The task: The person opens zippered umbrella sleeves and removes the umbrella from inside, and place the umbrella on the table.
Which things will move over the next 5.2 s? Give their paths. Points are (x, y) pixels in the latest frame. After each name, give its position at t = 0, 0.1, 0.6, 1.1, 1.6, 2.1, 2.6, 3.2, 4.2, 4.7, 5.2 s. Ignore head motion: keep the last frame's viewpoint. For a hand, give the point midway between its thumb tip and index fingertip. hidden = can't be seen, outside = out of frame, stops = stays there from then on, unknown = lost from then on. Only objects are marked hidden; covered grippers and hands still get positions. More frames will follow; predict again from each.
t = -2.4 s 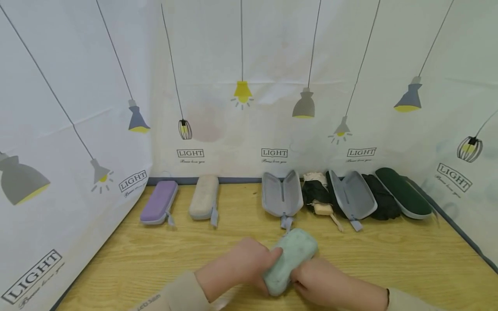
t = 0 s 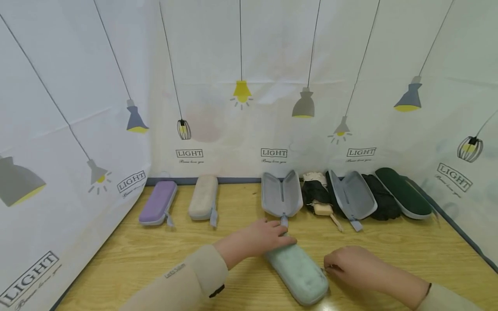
mint green zippered umbrella case: (296, 270) (295, 270) (293, 270) (291, 261) (285, 251) (282, 253) (274, 255) (276, 256) (294, 255) (293, 255) (289, 254)
left hand: (283, 239) (279, 242) (272, 252) (269, 250) (267, 246) (263, 252) (263, 262) (268, 264) (290, 265) (282, 257) (274, 244)
right hand: (326, 268) (325, 267) (325, 262) (329, 260) (324, 264) (319, 261) (308, 249) (304, 257) (305, 268) (294, 257) (284, 261)

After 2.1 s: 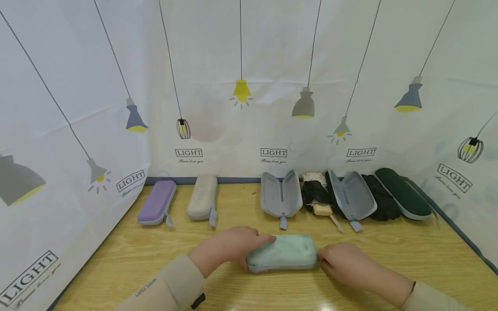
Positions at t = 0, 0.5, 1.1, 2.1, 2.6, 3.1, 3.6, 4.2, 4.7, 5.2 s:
mint green zippered umbrella case: (282, 253) (274, 255) (275, 256) (294, 255) (292, 255) (288, 254) (293, 255) (299, 254) (297, 252) (303, 252)
left hand: (262, 252) (262, 262) (267, 264) (289, 265) (281, 257) (273, 244) (279, 245) (283, 241) (273, 237) (277, 235)
right hand: (319, 261) (308, 249) (303, 258) (304, 268) (293, 257) (284, 261) (282, 265) (294, 260) (297, 254) (290, 238)

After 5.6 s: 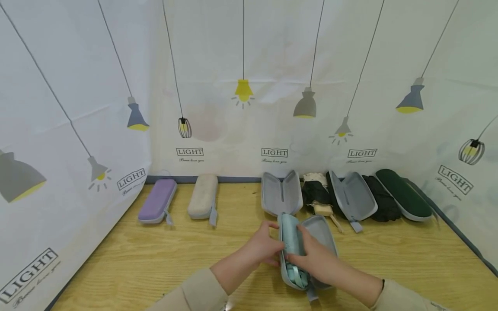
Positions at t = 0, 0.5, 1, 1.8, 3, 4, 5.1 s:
mint green zippered umbrella case: (306, 251) (302, 251) (289, 253) (267, 256) (229, 238) (245, 227) (226, 215)
light blue folded umbrella: (293, 250) (291, 246) (290, 247) (292, 239) (299, 246) (288, 260) (258, 242)
left hand: (281, 233) (274, 233) (262, 234) (238, 237) (205, 222) (224, 212) (214, 218)
right hand: (290, 233) (293, 232) (286, 234) (290, 231) (296, 254) (284, 271) (258, 252)

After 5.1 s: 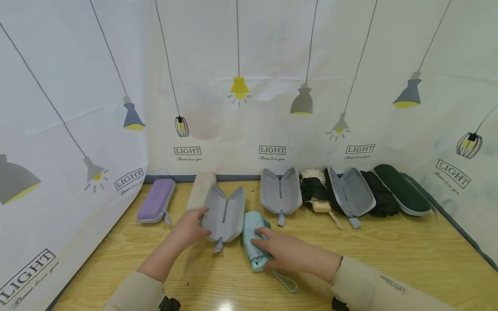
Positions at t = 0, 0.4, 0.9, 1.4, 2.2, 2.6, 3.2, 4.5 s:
mint green zippered umbrella case: (224, 213) (223, 208) (224, 200) (226, 194) stops
light blue folded umbrella: (257, 240) (251, 229) (248, 212) (250, 200) (252, 195) stops
left hand: (212, 217) (213, 212) (212, 204) (214, 199) (214, 196) (215, 194) (240, 191) (316, 225)
right hand: (257, 250) (252, 240) (249, 225) (251, 216) (252, 205) (249, 204) (296, 189) (405, 199)

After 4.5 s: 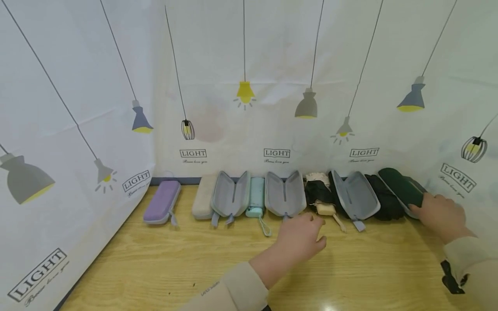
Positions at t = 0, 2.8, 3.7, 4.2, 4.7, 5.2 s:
dark green zippered umbrella case: (406, 194) (375, 251) (310, 249) (289, 249) stops
left hand: (320, 227) (312, 241) (283, 233) (271, 233) (271, 240) (271, 243)
right hand: (410, 203) (379, 250) (319, 248) (306, 249) (320, 244) (321, 238)

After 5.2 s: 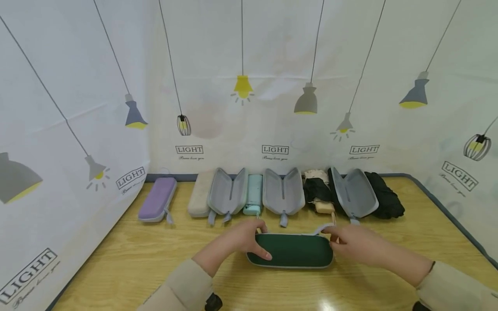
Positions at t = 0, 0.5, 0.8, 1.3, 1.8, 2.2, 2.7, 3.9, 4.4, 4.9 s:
dark green zippered umbrella case: (290, 251) (290, 252) (291, 253) (291, 252) (290, 249) (290, 246) (290, 246) (300, 249) (304, 257) (310, 260)
left hand: (269, 242) (268, 245) (268, 246) (269, 245) (267, 239) (267, 237) (268, 238) (287, 244) (304, 252) (311, 246)
right hand: (320, 237) (316, 236) (316, 235) (321, 234) (328, 237) (333, 246) (331, 252) (298, 274) (315, 279) (330, 279)

